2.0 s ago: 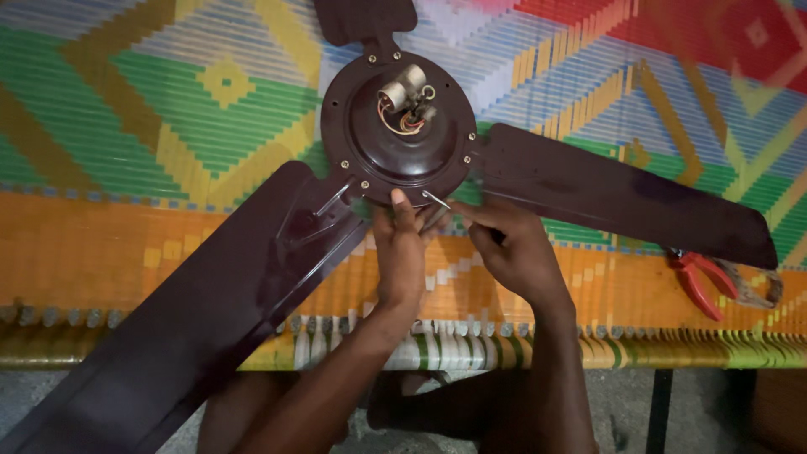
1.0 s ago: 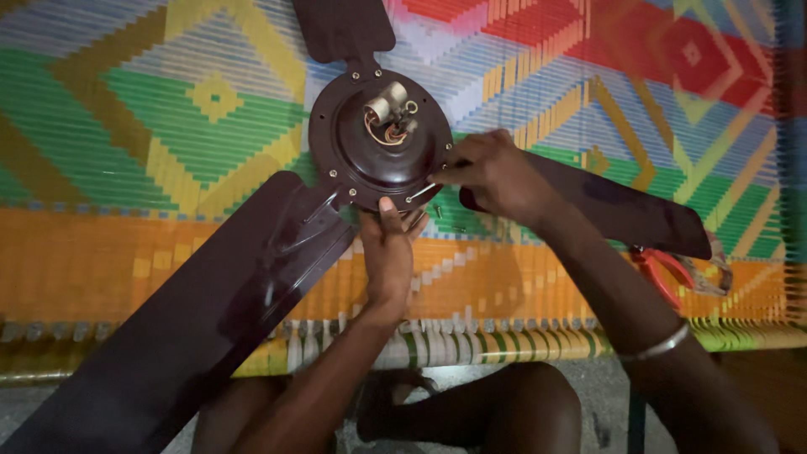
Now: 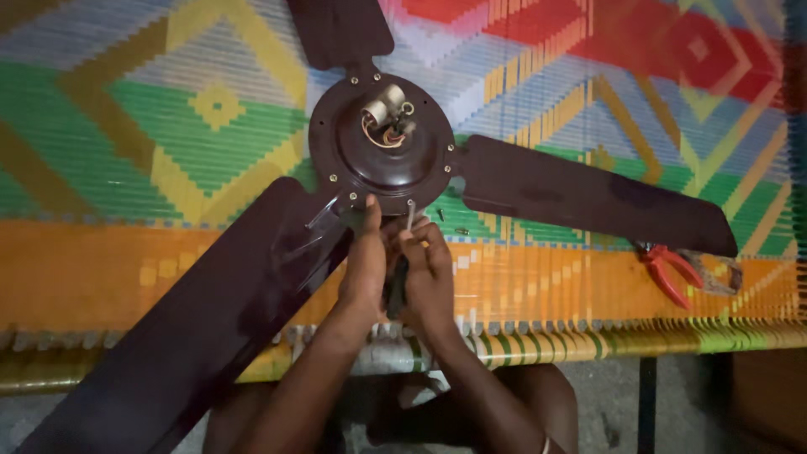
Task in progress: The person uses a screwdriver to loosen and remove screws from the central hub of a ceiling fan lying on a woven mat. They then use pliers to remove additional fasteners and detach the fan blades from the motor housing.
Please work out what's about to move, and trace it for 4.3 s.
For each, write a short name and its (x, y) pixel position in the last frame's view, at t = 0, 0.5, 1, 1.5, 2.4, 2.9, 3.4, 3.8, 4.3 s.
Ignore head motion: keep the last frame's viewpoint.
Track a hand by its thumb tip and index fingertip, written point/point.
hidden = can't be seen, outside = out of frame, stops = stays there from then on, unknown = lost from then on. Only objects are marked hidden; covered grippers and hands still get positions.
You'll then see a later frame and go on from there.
black-handled screwdriver: (402, 256) (399, 252) (399, 240) (382, 243) (449, 238) (473, 192) (509, 165) (379, 247) (381, 225)
left hand: (366, 205)/(419, 218) (383, 205)/(429, 221) (403, 200)/(418, 238) (361, 184)/(334, 151) (355, 189)/(331, 155) (356, 189)/(332, 156) (355, 187)/(332, 156) (355, 185)/(333, 155) (348, 177)/(333, 156)
right hand: (406, 235)/(404, 246) (406, 235)/(402, 241) (404, 230)/(402, 240) (391, 222)/(395, 236) (436, 229)/(446, 244) (452, 196)/(473, 186) (492, 163)/(499, 175) (390, 224)/(377, 242) (388, 220)/(372, 224)

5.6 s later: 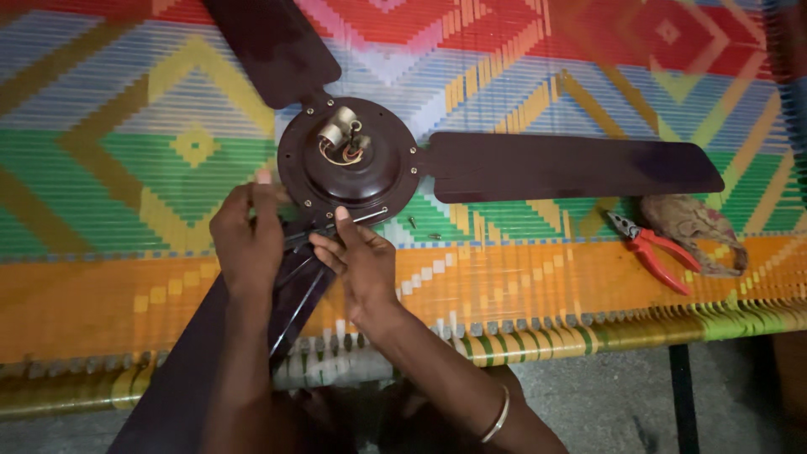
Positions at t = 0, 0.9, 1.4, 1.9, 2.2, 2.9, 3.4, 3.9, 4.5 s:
black-handled screwdriver: (328, 228) (326, 230) (326, 227) (315, 221) (316, 220) (315, 219) (316, 220) (319, 229) (355, 253)
left hand: (267, 178)/(278, 194) (317, 193)/(294, 220) (331, 232)/(316, 225) (301, 232)/(297, 209) (303, 231)/(302, 207) (301, 228)/(304, 208) (305, 230)/(308, 211) (314, 240)/(316, 224) (355, 268)/(351, 257)
right hand: (343, 214)/(341, 234) (347, 215)/(334, 237) (352, 214)/(335, 232) (344, 205)/(326, 225) (343, 205)/(329, 228) (427, 176)/(411, 190) (424, 175)/(410, 190) (393, 189)/(392, 199) (388, 191)/(389, 205)

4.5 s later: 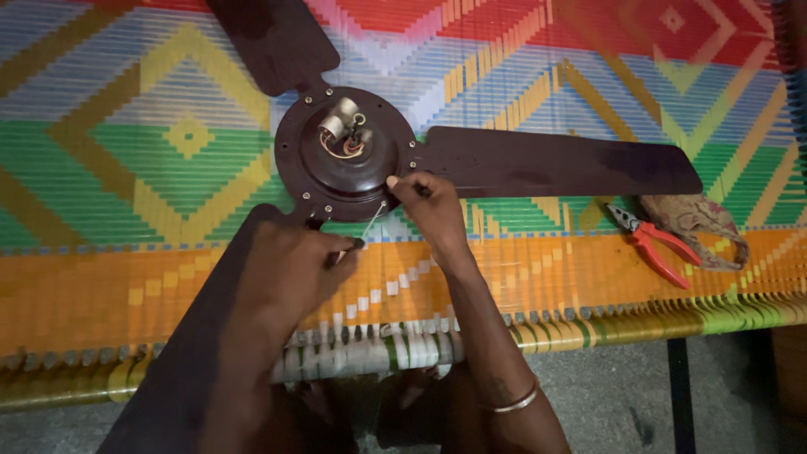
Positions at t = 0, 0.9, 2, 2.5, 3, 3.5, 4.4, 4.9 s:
black-handled screwdriver: (356, 246) (423, 246) (416, 222) (450, 229) (393, 248) (392, 247) (430, 222) (438, 218)
left hand: (356, 261)/(351, 250) (440, 259)/(430, 257) (333, 198)/(303, 179) (377, 213)/(367, 202) (378, 215)/(380, 202) stops
right hand: (389, 182)/(389, 196) (400, 223)/(405, 221) (400, 219)/(399, 199) (439, 243)/(423, 190) (388, 236)/(387, 220) (383, 229)/(386, 232) (415, 217)/(406, 209) (419, 216)/(410, 210)

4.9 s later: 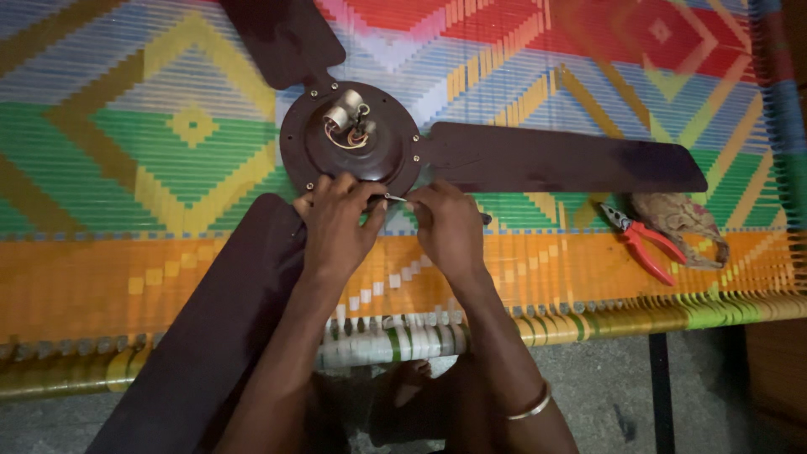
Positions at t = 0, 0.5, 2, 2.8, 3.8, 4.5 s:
black-handled screwdriver: (436, 208) (434, 215) (424, 175) (431, 185) (453, 199) (460, 205)
right hand: (419, 207)/(409, 200) (416, 210)/(404, 195) (418, 196)/(400, 186) (418, 201)/(404, 194) (421, 189)/(419, 178) (458, 176)/(462, 157)

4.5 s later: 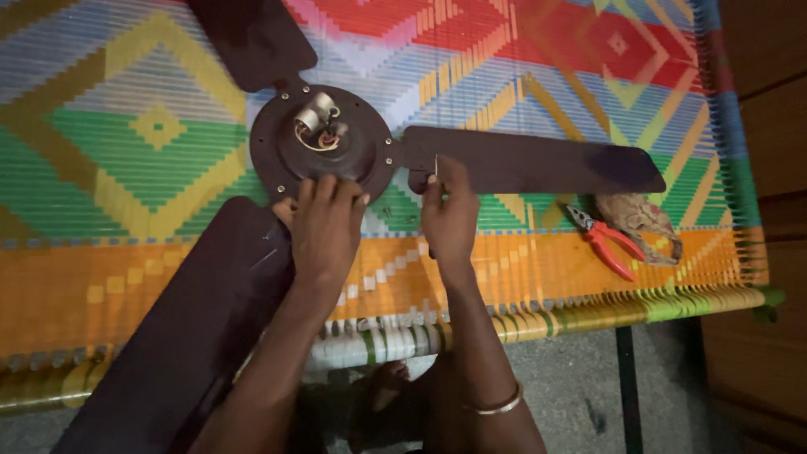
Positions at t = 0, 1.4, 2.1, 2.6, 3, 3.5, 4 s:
black-handled screwdriver: (435, 204) (397, 201) (401, 198) (398, 197) (398, 199) (377, 206) (381, 207)
left hand: (366, 198)/(358, 196) (361, 197)/(352, 193) (358, 212)/(356, 197) (356, 210)/(355, 192) (355, 204)/(348, 180) (326, 172)/(320, 166) (330, 175)/(326, 174)
right hand: (433, 175)/(437, 156) (399, 175)/(382, 171) (404, 169)/(384, 168) (401, 169)/(382, 170) (385, 178)/(377, 174) (357, 198)/(355, 191) (362, 199)/(357, 190)

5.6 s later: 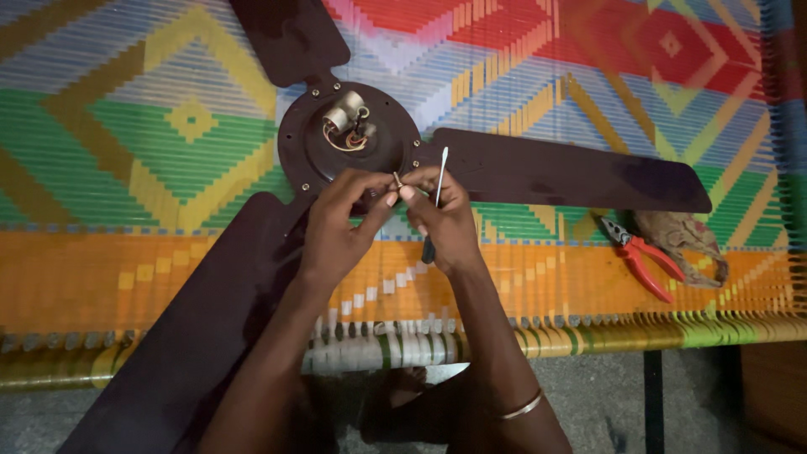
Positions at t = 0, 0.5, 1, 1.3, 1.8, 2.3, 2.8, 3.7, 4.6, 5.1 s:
black-handled screwdriver: (436, 206) (436, 205) (435, 204) (435, 206) (671, 263) outside (570, 269) (472, 257) (469, 258) (486, 257)
small metal screw: (397, 180) (396, 183) (398, 191) (389, 189) (381, 182) (388, 186) (426, 215) (439, 225) hidden hidden
brown patterned rag: (680, 241) (680, 241) (680, 241) (680, 241) (679, 230) (717, 246) (610, 320) (537, 267) (525, 263) (514, 258)
left hand: (393, 201)/(391, 180) (390, 197)/(391, 181) (390, 202)/(390, 188) (381, 199)/(379, 184) (374, 190)/(374, 183) (381, 197)/(383, 185) (421, 218)/(425, 209) (424, 228)/(434, 218) (432, 240)/(438, 227) (409, 210)/(407, 220)
right hand: (406, 190)/(406, 183) (403, 193)/(405, 189) (396, 196)/(404, 192) (408, 192)/(417, 205) (666, 252)/(683, 251) (798, 263)/outside (553, 231)/(550, 230) (440, 236)/(440, 216) (445, 233)/(440, 243) (461, 232)/(454, 223)

